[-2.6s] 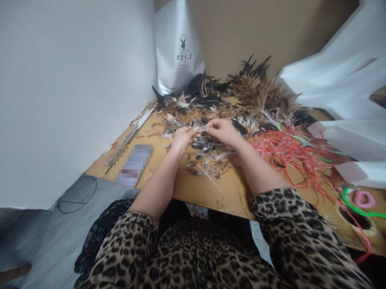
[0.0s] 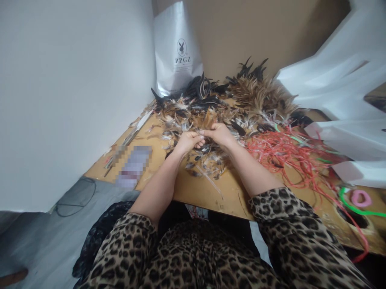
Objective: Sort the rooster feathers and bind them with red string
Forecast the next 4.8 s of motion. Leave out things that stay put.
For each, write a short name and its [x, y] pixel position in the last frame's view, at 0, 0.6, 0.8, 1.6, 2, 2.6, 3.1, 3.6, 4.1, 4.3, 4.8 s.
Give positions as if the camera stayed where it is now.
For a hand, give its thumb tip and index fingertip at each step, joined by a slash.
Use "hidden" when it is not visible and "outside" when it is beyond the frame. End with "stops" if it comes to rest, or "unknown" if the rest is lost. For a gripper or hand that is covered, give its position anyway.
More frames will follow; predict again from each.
bunch of brown rooster feathers: [204, 124] [186, 118] [185, 118] [194, 123] [196, 124] [183, 118] [187, 119] [195, 124] stops
left hand: [205, 136]/[204, 141] [191, 123]/[191, 126] [191, 123]/[191, 126] [200, 130]/[201, 132] [203, 132]/[202, 134] [190, 123]/[189, 126] [192, 124]/[192, 127] [201, 132]/[202, 133] [199, 131]/[200, 130] [200, 130]/[201, 132] [204, 132]/[203, 136]
right hand: [200, 132]/[202, 133] [203, 137]/[201, 138] [197, 141]/[197, 142] [202, 127]/[207, 129] [200, 128]/[203, 130] [194, 146]/[195, 145] [202, 128]/[207, 130] stops

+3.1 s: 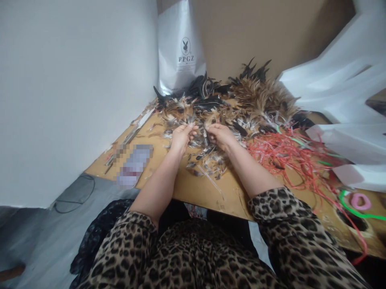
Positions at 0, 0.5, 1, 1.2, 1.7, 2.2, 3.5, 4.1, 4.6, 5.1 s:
bunch of brown rooster feathers: [189, 118] [198, 124] [198, 123] [199, 122] [199, 123] [194, 121] [194, 121] [199, 124] [193, 121] [194, 121]
left hand: [194, 123]/[194, 126] [204, 132]/[204, 132] [201, 131]/[203, 130] [202, 129]/[203, 131] [206, 132]/[205, 135] [200, 127]/[199, 131] [199, 127]/[199, 130] [205, 132]/[204, 134] [199, 127]/[198, 130] [199, 127]/[199, 130]
right hand: [204, 127]/[210, 130] [205, 124]/[209, 127] [204, 128]/[207, 130] [205, 126]/[209, 129] [204, 126]/[209, 130] [209, 138]/[211, 140] [209, 131]/[214, 133] [203, 127]/[209, 131] [204, 137]/[206, 139] [207, 130]/[207, 133]

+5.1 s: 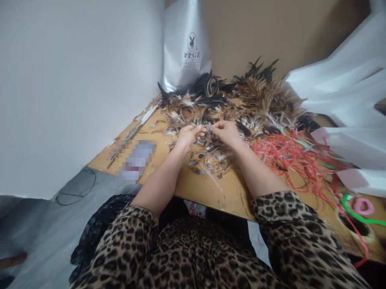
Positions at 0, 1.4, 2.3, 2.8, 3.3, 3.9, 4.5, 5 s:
bunch of brown rooster feathers: [198, 119] [201, 113] [202, 120] [203, 122] [204, 120] [193, 116] [198, 120] [208, 122]
left hand: [203, 125]/[203, 128] [206, 123]/[207, 125] [206, 128]/[207, 130] [210, 130]/[208, 135] [209, 128]/[208, 133] [198, 122]/[199, 124] [204, 125]/[205, 129] [212, 132]/[213, 134]
right hand: [211, 129]/[211, 131] [208, 122]/[210, 129] [210, 124]/[215, 129] [208, 126]/[213, 131] [209, 124]/[212, 129] [211, 129]/[207, 129] [216, 131]/[214, 133] [221, 130]/[223, 132]

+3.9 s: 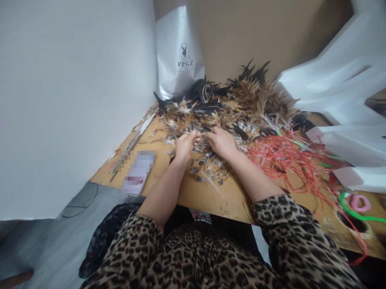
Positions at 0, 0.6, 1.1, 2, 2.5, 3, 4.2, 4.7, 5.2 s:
bunch of brown rooster feathers: [191, 125] [196, 128] [206, 131] [209, 131] [211, 131] [212, 132] [219, 136] [215, 131] [215, 132]
left hand: [196, 131]/[197, 132] [202, 134]/[203, 137] [210, 140]/[212, 142] [213, 141]/[213, 143] [214, 143]/[213, 147] [216, 145]/[215, 149] [219, 152]/[217, 154] [214, 143]/[213, 147] [214, 143]/[213, 146]
right hand: [209, 137]/[205, 136] [214, 139]/[213, 140] [219, 138]/[221, 140] [216, 140]/[217, 143] [215, 140]/[215, 142] [214, 141]/[214, 143] [209, 144]/[211, 149] [245, 149]/[242, 151] [245, 157]/[243, 156]

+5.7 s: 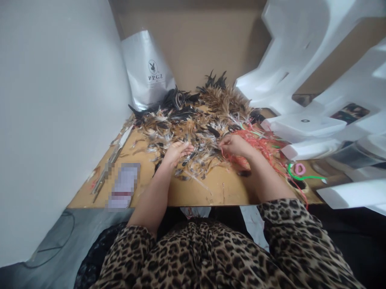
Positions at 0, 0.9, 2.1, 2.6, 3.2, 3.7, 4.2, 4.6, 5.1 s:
bunch of brown rooster feathers: [190, 134] [189, 134] [189, 133] [192, 135] [192, 138] [193, 142] [198, 156] [205, 156] [208, 148]
piece of red string: [223, 150] [221, 150] [195, 146] [197, 147] [196, 148] [194, 150] [195, 151] [195, 152] [196, 147]
left hand: [190, 143]/[190, 146] [189, 143]/[190, 145] [190, 143]/[191, 147] [193, 146]/[194, 147] [193, 146]/[192, 151] [196, 152]/[193, 156] [200, 162]/[195, 166] [203, 160]/[198, 165] [200, 150]/[198, 155]
right hand: [223, 147]/[220, 149] [221, 149]/[220, 151] [196, 148]/[197, 150] [198, 147]/[200, 150] [199, 147]/[199, 148] [197, 146]/[196, 148] [191, 157]/[193, 157] [197, 151]/[196, 153] [197, 144]/[198, 145]

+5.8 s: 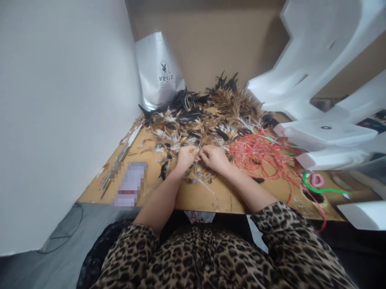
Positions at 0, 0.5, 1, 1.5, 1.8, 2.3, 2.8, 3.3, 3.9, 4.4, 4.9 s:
bunch of brown rooster feathers: [200, 142] [215, 150] [202, 138] [201, 137] [202, 137] [201, 137] [203, 138] [201, 138] [214, 156] [202, 136] [209, 137]
piece of red string: [198, 153] [204, 149] [199, 148] [200, 147] [200, 147] [200, 147] [202, 149] [200, 150] [207, 154] [199, 148] [204, 148]
left hand: [198, 151]/[200, 154] [207, 153]/[205, 159] [198, 148]/[199, 153] [197, 148]/[199, 149] [198, 149]/[200, 150] [199, 149]/[201, 149] [203, 150]/[202, 151] [201, 147]/[200, 152] [208, 159]/[207, 163] [200, 148]/[200, 152] [206, 151]/[205, 149]
right hand: [202, 153]/[201, 156] [206, 147]/[207, 149] [199, 146]/[201, 149] [202, 145]/[205, 147] [201, 146]/[202, 148] [203, 146]/[203, 149] [203, 147]/[204, 148] [201, 150]/[202, 153] [206, 153]/[208, 153] [199, 145]/[200, 147] [206, 143]/[208, 148]

